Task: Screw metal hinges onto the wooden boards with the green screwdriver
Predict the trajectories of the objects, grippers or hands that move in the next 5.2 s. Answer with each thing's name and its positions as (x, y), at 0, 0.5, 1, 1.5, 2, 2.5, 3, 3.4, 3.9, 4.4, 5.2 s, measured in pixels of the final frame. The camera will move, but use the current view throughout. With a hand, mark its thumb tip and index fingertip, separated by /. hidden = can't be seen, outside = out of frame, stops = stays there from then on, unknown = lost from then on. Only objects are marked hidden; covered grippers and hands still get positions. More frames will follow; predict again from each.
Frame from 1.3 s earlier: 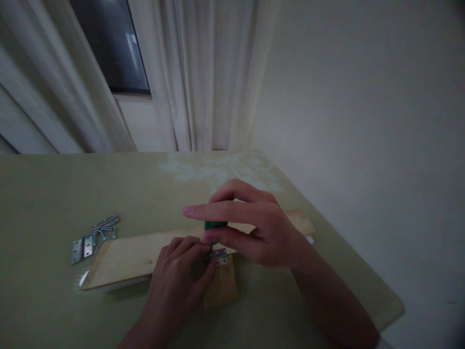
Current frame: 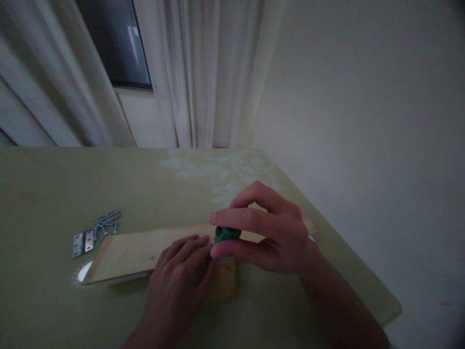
green-handled screwdriver: (225, 236) (220, 243) (221, 242) (219, 238) (222, 233) (227, 233) (219, 241) (220, 250) (218, 242) (226, 237) (217, 242)
right hand: (212, 257)/(211, 222) (220, 250)/(199, 224) (224, 248)/(198, 230) (220, 245)/(197, 225) (219, 248)/(199, 217) (216, 248)/(202, 219) (219, 248)/(192, 224) (218, 256)/(196, 231) (212, 262)/(187, 225) (213, 249)/(203, 217) (213, 250)/(187, 225)

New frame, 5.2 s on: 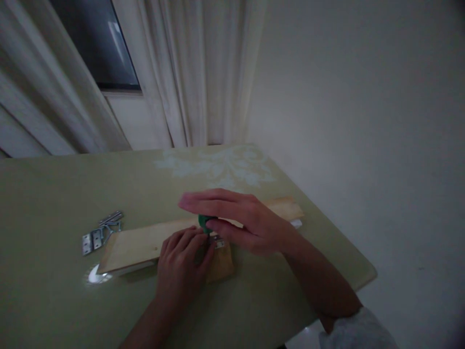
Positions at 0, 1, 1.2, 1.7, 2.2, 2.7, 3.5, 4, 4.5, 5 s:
green-handled screwdriver: (205, 225) (208, 219) (207, 219) (209, 222) (211, 216) (212, 217) (211, 215) (218, 213) (215, 207) (215, 209)
right hand: (201, 231)/(178, 213) (204, 232)/(177, 196) (199, 227)/(183, 216) (208, 230)/(186, 226) (215, 217)/(188, 204) (213, 221)/(192, 201) (211, 222)/(195, 207) (216, 220)/(192, 197) (204, 220)/(194, 191) (204, 225)/(194, 201)

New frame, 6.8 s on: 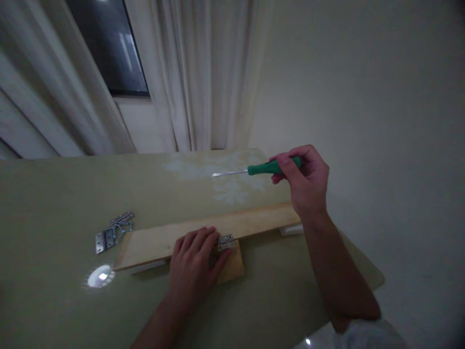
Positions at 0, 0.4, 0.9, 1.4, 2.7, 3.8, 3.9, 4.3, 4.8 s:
green-handled screwdriver: (259, 169) (262, 196) (285, 214) (260, 200) (226, 210) (243, 184) (248, 187) (249, 215) (242, 219)
left hand: (225, 246)/(219, 235) (240, 272)/(236, 238) (210, 256)/(233, 243) (215, 257)/(223, 246) (217, 251)/(222, 249) stops
right hand: (274, 155)/(283, 159) (265, 202)/(267, 192) (271, 214)/(272, 226) (244, 197)/(252, 222) (207, 207)/(221, 232) (241, 191)/(249, 177) (245, 190)/(261, 170) (248, 201)/(253, 198) (240, 209)/(244, 207)

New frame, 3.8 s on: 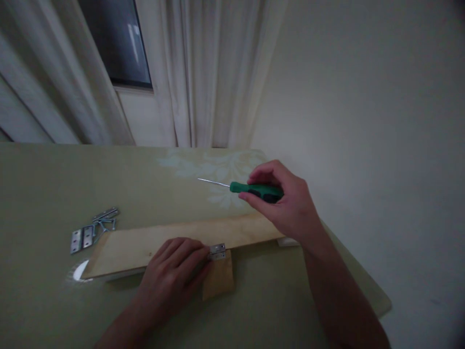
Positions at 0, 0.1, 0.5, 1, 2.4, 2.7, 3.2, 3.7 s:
green-handled screwdriver: (241, 188) (247, 193) (245, 228) (236, 231) (208, 232) (210, 233) (210, 231) (217, 236)
right hand: (238, 196)/(249, 180) (243, 196)/(264, 174) (245, 210)/(251, 208) (236, 217)/(240, 217) (222, 233)/(188, 217) (206, 242)/(198, 225) (218, 230)/(200, 214) (217, 240)/(206, 220)

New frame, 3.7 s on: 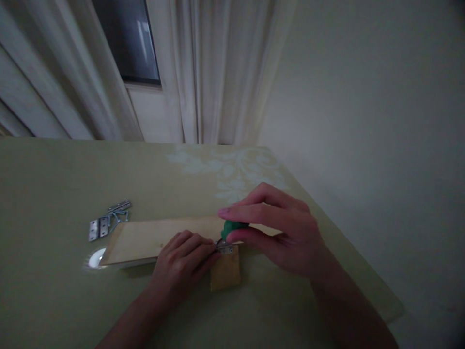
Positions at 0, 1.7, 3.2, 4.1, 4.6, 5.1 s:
green-handled screwdriver: (230, 230) (270, 202) (267, 217) (259, 220) (256, 222) (249, 219)
left hand: (216, 252)/(218, 250) (142, 200)/(133, 202) (228, 239)/(227, 244) stops
right hand: (229, 234)/(219, 215) (265, 188)/(272, 178) (255, 211)/(262, 197) (246, 228)/(237, 202) (248, 227)/(235, 200) (247, 227)/(230, 201)

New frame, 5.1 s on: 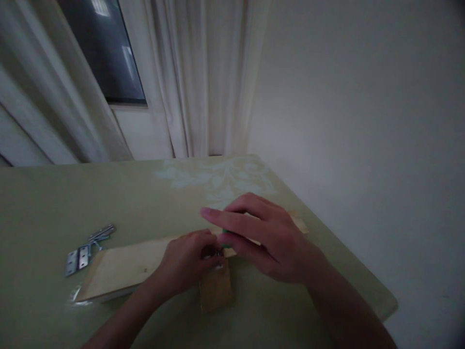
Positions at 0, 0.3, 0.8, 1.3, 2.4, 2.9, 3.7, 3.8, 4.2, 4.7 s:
right hand: (221, 241)/(202, 217) (216, 254)/(189, 220) (220, 243)/(203, 211) (225, 234)/(205, 204) (224, 233)/(207, 202) (222, 241)/(201, 212) (221, 236)/(203, 204) (218, 242)/(201, 204) (231, 235)/(205, 212) (224, 241)/(203, 206)

